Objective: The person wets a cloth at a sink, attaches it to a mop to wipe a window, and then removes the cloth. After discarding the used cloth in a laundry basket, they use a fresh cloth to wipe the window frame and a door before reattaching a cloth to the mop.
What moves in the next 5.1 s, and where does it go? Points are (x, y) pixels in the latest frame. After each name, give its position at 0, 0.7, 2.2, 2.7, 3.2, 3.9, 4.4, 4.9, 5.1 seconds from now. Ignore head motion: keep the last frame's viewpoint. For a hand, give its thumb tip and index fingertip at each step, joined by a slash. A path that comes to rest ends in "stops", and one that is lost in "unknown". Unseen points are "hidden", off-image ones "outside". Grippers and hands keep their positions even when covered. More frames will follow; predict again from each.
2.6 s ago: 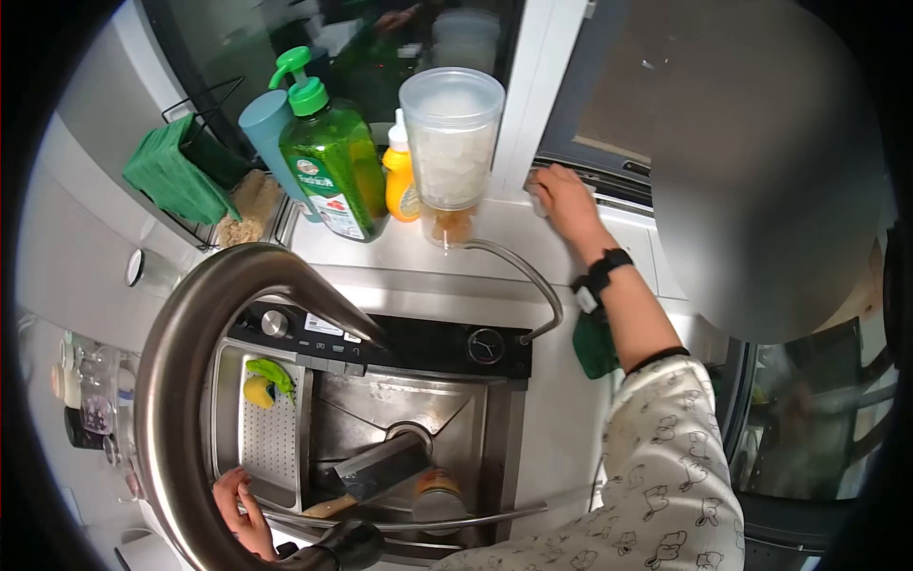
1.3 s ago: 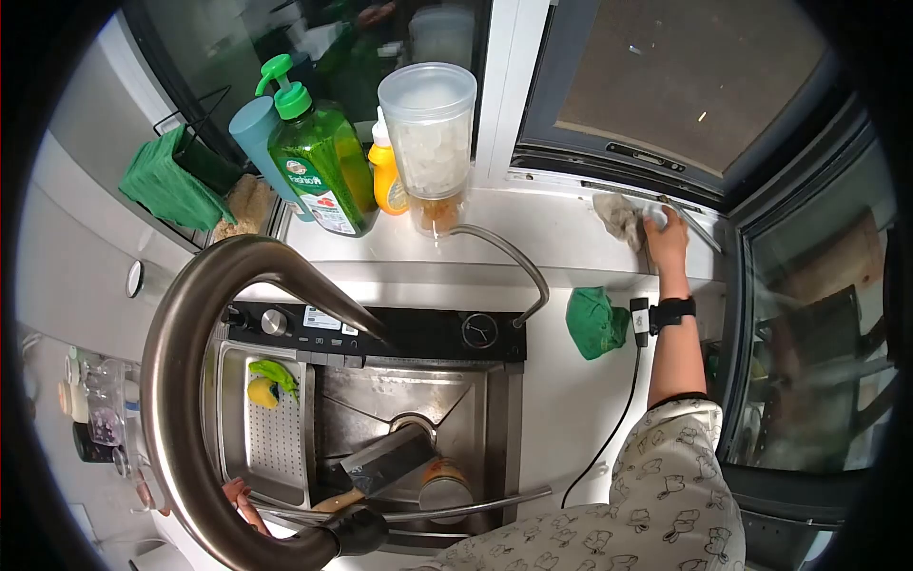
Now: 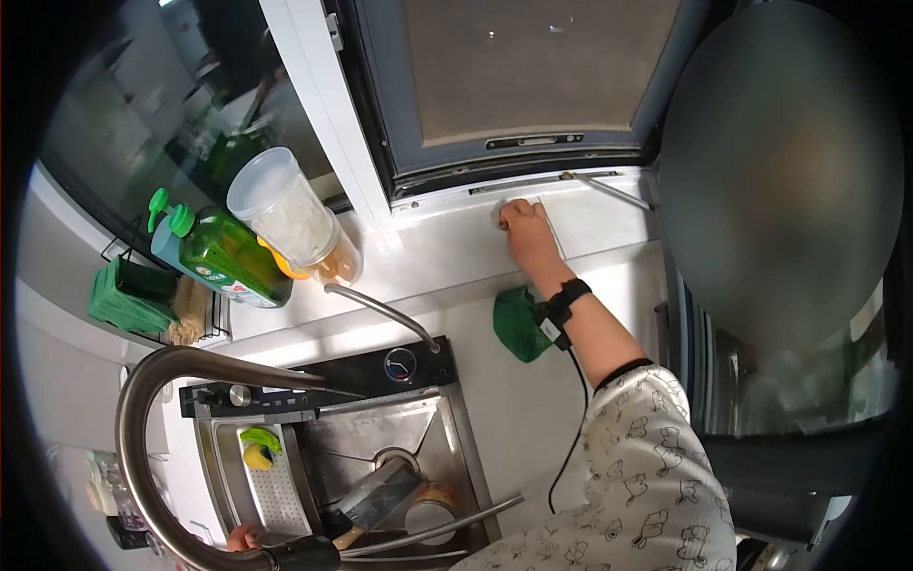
dirty grey wiping cloth: (502, 214) (547, 142) (479, 158) (397, 175) (595, 128) (544, 137) (446, 152) (429, 156) (434, 153)
left hand: (241, 532)/(238, 526) (246, 536)/(238, 530) (232, 536)/(226, 526) (235, 532)/(229, 522) (229, 523)/(223, 513) (232, 525)/(224, 517) (233, 540)/(231, 534) (231, 546)/(233, 543) (233, 551)/(231, 548)
right hand: (521, 224)/(508, 219) (556, 155)/(551, 149) (496, 162)/(492, 159) (406, 180)/(402, 178) (598, 131)/(600, 126) (554, 129)/(554, 124) (457, 135)/(454, 132) (438, 139)/(437, 139) (441, 143)/(436, 128)

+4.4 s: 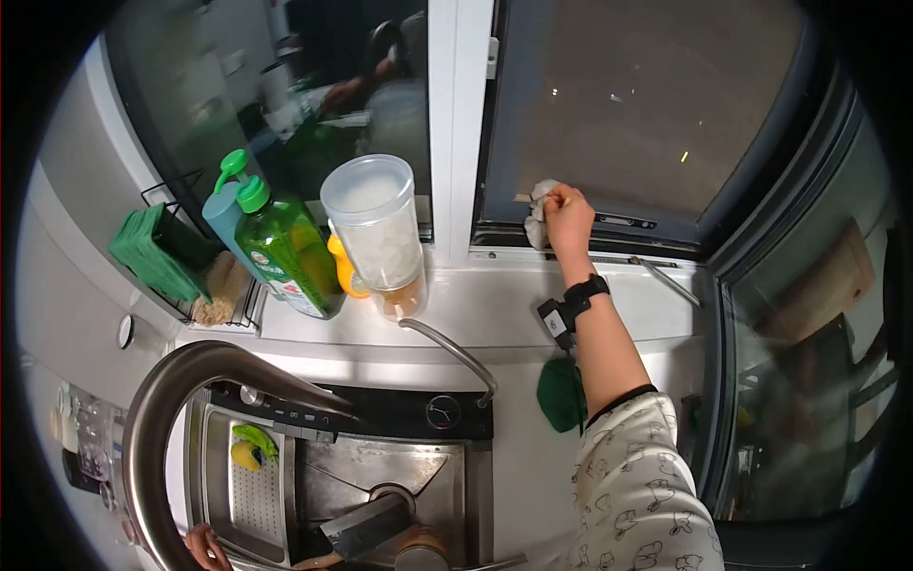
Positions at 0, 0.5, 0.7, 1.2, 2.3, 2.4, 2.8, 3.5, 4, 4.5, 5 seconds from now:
dirty grey wiping cloth: (538, 211) (521, 211) (526, 209) (576, 153) (689, 213) (693, 216) (519, 182) (632, 176) (687, 200) (548, 167) (611, 156)
left hand: (203, 535)/(203, 528) (198, 538)/(200, 535) (201, 546)/(199, 542) (207, 554)/(186, 536) (198, 543)/(190, 532) (199, 543)/(191, 532) (202, 537)/(196, 528) stops
right hand: (553, 197)/(551, 194) (533, 197)/(532, 195) (535, 201)/(534, 184) (580, 172)/(584, 152) (692, 224)/(695, 213) (694, 224)/(699, 214) (539, 194)/(542, 182) (630, 189)/(632, 176) (684, 202)/(692, 196) (574, 176)/(570, 162) (611, 170)/(614, 160)

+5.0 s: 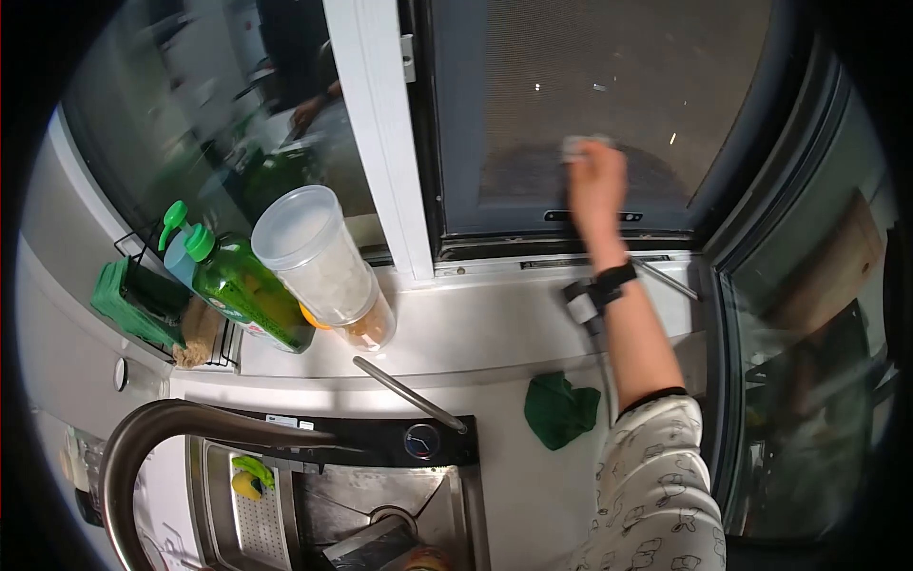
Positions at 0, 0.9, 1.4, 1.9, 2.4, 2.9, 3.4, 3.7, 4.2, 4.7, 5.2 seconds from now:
dirty grey wiping cloth: (579, 147) (490, 129) (481, 203) (613, 392) outside hidden hidden hidden hidden hidden hidden
left hand: (204, 569)/(201, 562) outside outside outside unknown
right hand: (581, 162)/(583, 151) (510, 122)/(502, 114) (502, 189)/(497, 180) (649, 371)/(638, 327) unknown

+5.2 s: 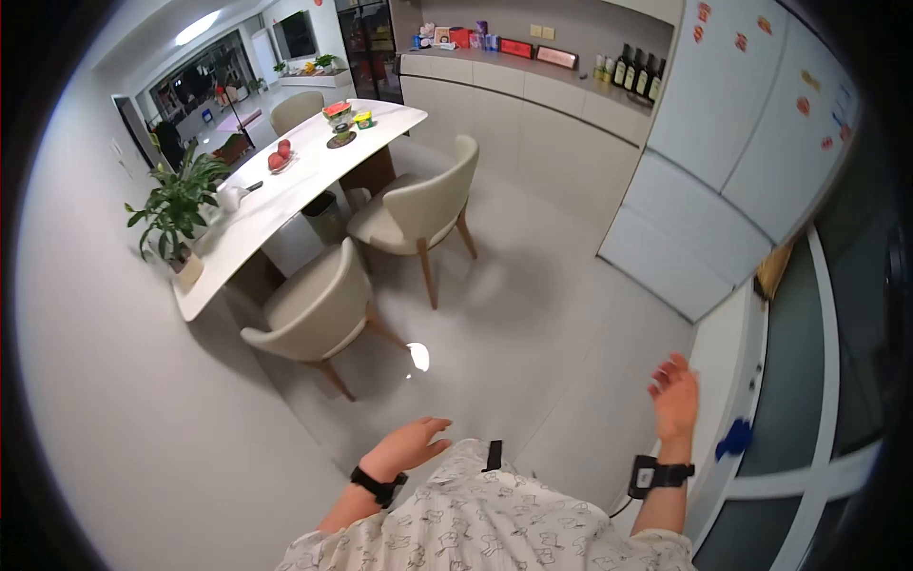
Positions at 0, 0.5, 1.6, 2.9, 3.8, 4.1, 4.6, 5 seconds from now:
left hand: (449, 444)/(448, 426) (510, 197)/(509, 194) (457, 70)/(454, 72) (336, 59)/(334, 60) (307, 51)/(307, 50) (323, 47)/(323, 48) (357, 31)/(358, 31) (393, 18)/(396, 18)
right hand: (693, 375)/(671, 356) (618, 217)/(615, 221) (477, 68)/(474, 74) (353, 60)/(353, 64) (355, 53)/(356, 55) (368, 48)/(368, 50) (391, 45)/(391, 46) (401, 50)/(400, 51)

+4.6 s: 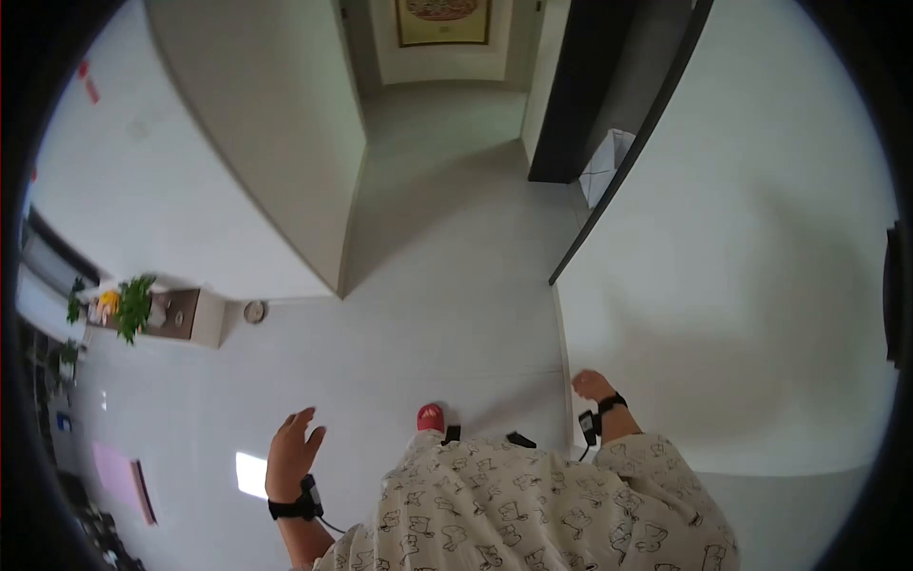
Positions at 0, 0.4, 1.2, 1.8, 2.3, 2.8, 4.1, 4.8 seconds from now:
large white textured cloth: hidden hidden hidden hidden hidden hidden (614, 200) (625, 167)
left hand: (322, 431)/(314, 411) (442, 175)/(442, 163) (555, 71)/(558, 73) (602, 122)/(600, 126) (582, 144)/(581, 148) (571, 145)/(568, 147) (569, 146)/(564, 147) (577, 151)/(574, 155)
right hand: (571, 381)/(574, 385) (581, 360)/(580, 366) (597, 178)/(595, 181) (626, 161)/(625, 166) (621, 175)/(621, 175) (614, 185)/(612, 187) (615, 202)/(619, 203) (631, 167)/(626, 171)

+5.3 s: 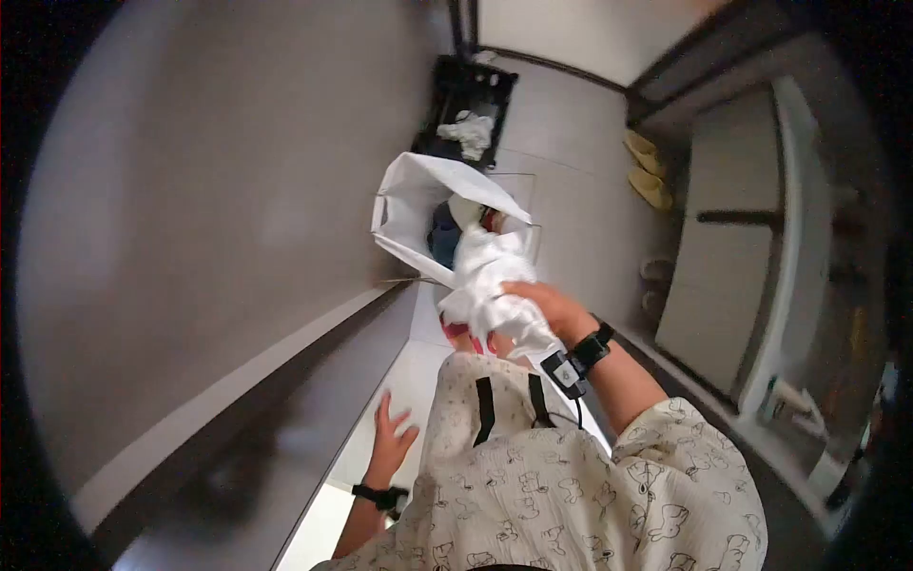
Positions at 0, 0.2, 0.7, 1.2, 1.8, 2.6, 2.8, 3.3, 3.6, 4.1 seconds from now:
large white textured cloth: (488, 283) (445, 355) (498, 449) outside outside outside outside outside outside outside
small white cloth: hidden (476, 409) (533, 533) outside outside outside outside outside outside outside
left hand: (418, 427)/(388, 395) (435, 394)/(401, 334) (469, 444)/(476, 425) outside outside outside outside outside outside outside
right hand: (500, 289)/(488, 292) (451, 389)/(441, 375) (541, 524)/(534, 511) outside outside outside outside outside outside outside

